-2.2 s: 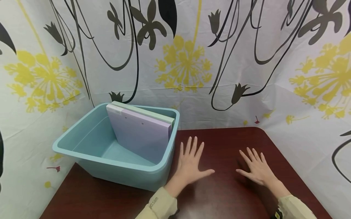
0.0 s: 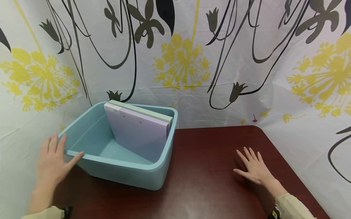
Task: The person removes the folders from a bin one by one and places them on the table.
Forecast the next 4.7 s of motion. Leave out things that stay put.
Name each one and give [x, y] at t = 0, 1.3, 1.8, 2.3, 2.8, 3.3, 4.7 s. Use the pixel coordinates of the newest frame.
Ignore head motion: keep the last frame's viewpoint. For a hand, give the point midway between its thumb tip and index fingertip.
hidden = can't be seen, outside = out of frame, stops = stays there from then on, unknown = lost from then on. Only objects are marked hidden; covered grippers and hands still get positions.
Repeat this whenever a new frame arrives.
left hand: [77, 143] [61, 148] stops

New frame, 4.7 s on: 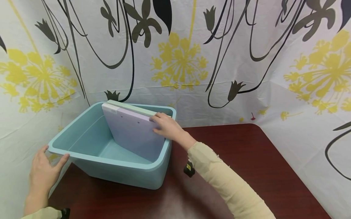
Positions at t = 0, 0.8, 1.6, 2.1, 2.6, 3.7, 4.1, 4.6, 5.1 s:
purple folder: [135, 131] [133, 132] [129, 103] [145, 91] [165, 86] [214, 98] [214, 111] [209, 125] [206, 135]
right hand: [154, 125] [149, 122] [167, 105] [192, 103] [213, 106] [256, 120] [253, 128] [245, 138] [240, 143]

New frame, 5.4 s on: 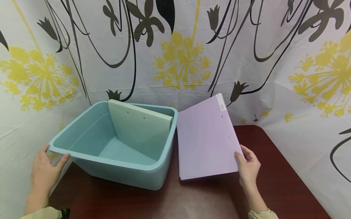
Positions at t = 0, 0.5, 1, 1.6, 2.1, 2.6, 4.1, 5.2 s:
purple folder: [207, 139] [206, 145] [205, 149] [201, 153] [201, 153] [200, 154] [196, 156] [196, 156]
right hand: [241, 149] [238, 154] [234, 156] [232, 160] [231, 165] [231, 168] [236, 157] [211, 127]

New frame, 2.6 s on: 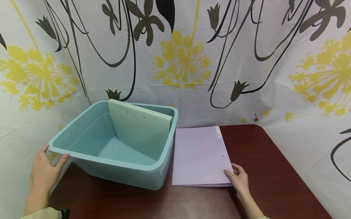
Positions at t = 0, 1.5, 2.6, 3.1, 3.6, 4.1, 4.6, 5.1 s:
right hand: [231, 168] [237, 157] [212, 127] [194, 118] [182, 115] [173, 115] [164, 117] [159, 119]

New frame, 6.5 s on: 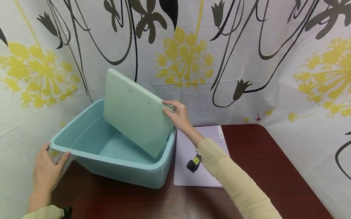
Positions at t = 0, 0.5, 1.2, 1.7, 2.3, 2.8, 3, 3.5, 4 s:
light green folder: [138, 114] [145, 93] [176, 80] [199, 81] [223, 90] [238, 104] [242, 107] [248, 120] [250, 130]
right hand: [166, 105] [185, 101] [222, 101] [247, 108] [270, 116] [284, 127] [287, 130] [294, 139] [295, 146]

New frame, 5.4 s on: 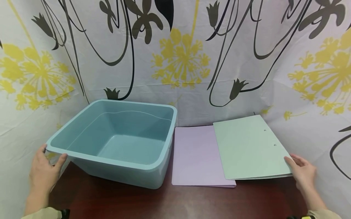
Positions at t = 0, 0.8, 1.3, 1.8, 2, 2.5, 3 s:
left hand: [57, 149] [57, 149] [58, 149] [58, 149] [58, 149] [68, 143] [110, 139]
right hand: [291, 155] [287, 159] [288, 162] [282, 156] [276, 153] [269, 152] [266, 151]

